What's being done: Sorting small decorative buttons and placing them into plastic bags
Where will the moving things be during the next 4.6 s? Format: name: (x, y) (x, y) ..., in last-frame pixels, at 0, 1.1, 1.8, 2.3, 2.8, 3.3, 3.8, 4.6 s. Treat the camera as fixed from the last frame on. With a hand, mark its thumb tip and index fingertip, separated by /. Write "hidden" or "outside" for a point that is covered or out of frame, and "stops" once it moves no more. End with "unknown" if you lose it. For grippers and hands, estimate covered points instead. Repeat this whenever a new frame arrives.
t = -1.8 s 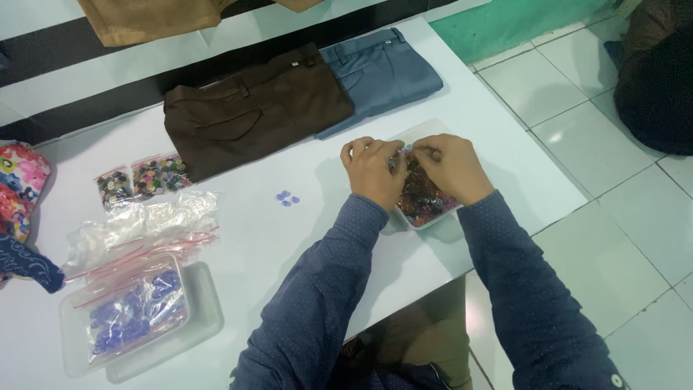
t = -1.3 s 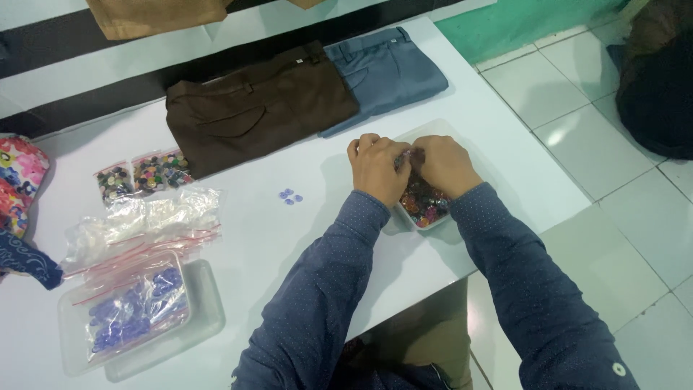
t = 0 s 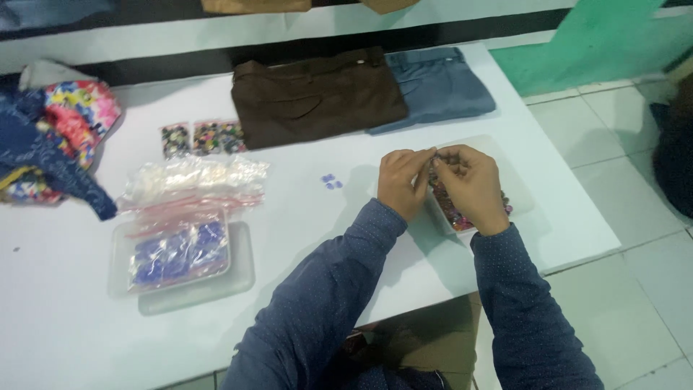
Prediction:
left hand: (426, 165)/(435, 151) (331, 197)/(325, 193) (317, 193)/(316, 185) (323, 196)/(323, 184) (381, 234)/(388, 226) (448, 203)/(457, 199) (452, 187)/(450, 193) (450, 184)/(452, 187)
right hand: (437, 162)/(435, 156) (338, 197)/(339, 190) (345, 194)/(344, 180) (347, 200)/(348, 184) (389, 260)/(388, 247) (504, 230)/(490, 228) (477, 217)/(481, 233) (483, 195)/(477, 169)

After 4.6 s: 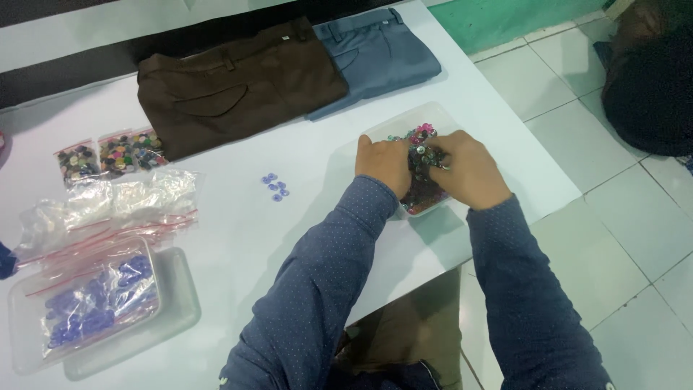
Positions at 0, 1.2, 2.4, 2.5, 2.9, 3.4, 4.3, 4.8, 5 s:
left hand: (398, 163)/(402, 166) (402, 152)/(403, 148) (413, 148)/(419, 138) (412, 145)/(416, 136) (406, 141)/(410, 133) (399, 143)/(403, 139) (399, 138)/(403, 131) (398, 138)/(403, 134) (400, 139)/(405, 137)
right hand: (434, 170)/(425, 143) (420, 174)/(413, 163) (427, 141)/(418, 131) (428, 141)/(419, 131) (425, 168)/(422, 158) (419, 164)/(422, 156) (422, 161)/(422, 146) (420, 166)/(418, 157) (423, 156)/(418, 145)

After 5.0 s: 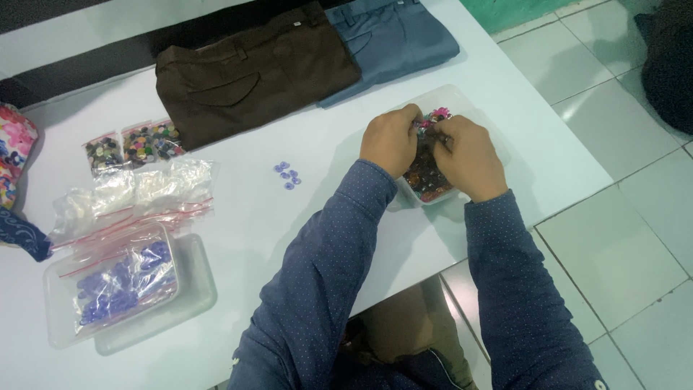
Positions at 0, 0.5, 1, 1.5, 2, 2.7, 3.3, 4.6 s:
pair of purple buttons: hidden hidden hidden hidden hidden (294, 194) (290, 192) (277, 203)
left hand: (412, 125)/(418, 122) (408, 123)/(415, 117) (411, 126)/(417, 118) (415, 117)/(421, 108) (381, 152)/(383, 142) (288, 202)/(290, 193) (289, 203)/(285, 190) (273, 197)/(272, 185)
right hand: (436, 142)/(431, 131) (425, 162)/(421, 151) (426, 166)/(423, 155) (428, 134)/(425, 128) (419, 129)/(411, 121) (297, 200)/(299, 191) (300, 198)/(296, 187) (304, 193)/(296, 183)

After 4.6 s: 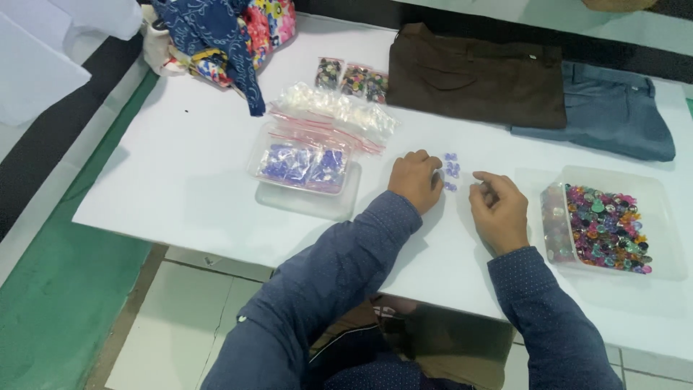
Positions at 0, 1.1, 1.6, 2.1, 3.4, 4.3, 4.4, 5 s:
small clear zip bag: hidden hidden hidden hidden (443, 139) (478, 119) stops
left hand: (436, 176)/(438, 167) (429, 132)/(426, 110) (431, 133)/(432, 126) (440, 146)/(442, 140) (430, 128)/(437, 127) (361, 129)/(367, 125) (355, 116)/(360, 110) (478, 141)/(459, 132)
right hand: (476, 188)/(472, 177) (389, 157)/(391, 167) (425, 198)/(423, 205) (417, 161)/(411, 169) (437, 143)/(442, 120) (499, 125)/(496, 117) stops

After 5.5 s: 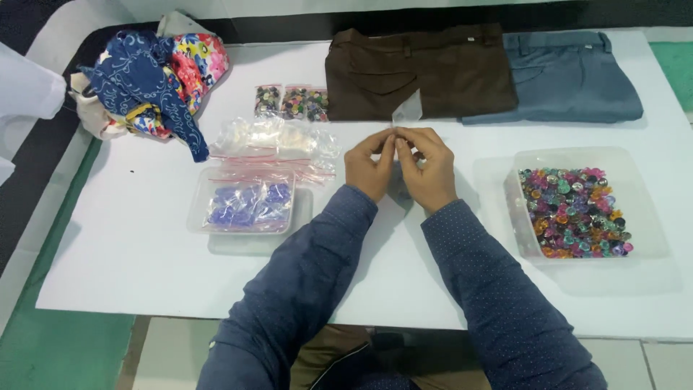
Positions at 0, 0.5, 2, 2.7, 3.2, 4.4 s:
small clear zip bag: (406, 113) (394, 145) (394, 135) (388, 156) (391, 156) (384, 145)
left hand: (393, 136)/(396, 129) (390, 150)/(391, 150) (385, 147)/(384, 152) (402, 164)/(397, 118) (407, 164)/(400, 124) (399, 154)/(384, 117)
right hand: (399, 138)/(394, 129) (394, 143)/(394, 135) (407, 144)/(396, 142) (404, 151)/(389, 155) (414, 153)/(396, 162) (408, 200)/(402, 196)

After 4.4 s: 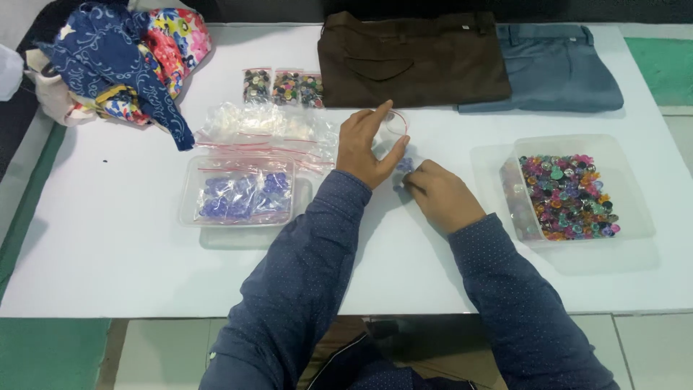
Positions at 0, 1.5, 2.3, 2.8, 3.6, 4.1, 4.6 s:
small clear zip bag: (391, 130) (391, 138) (381, 126) (385, 133) (404, 143) (375, 127) (389, 134)
pair of purple buttons: (405, 183) (400, 117) hidden hidden hidden hidden hidden
left hand: (407, 139)/(392, 101) (410, 146)/(394, 110) (396, 127)/(378, 104) (402, 137)/(385, 106) (424, 150)/(411, 117) (392, 127)/(372, 102) (408, 138)/(389, 104)
right hand: (413, 187)/(406, 183) (402, 122)/(398, 114) (408, 174)/(406, 164) (410, 176)/(409, 173) (422, 132)/(416, 119) (411, 167)/(402, 158) (422, 137)/(417, 132)

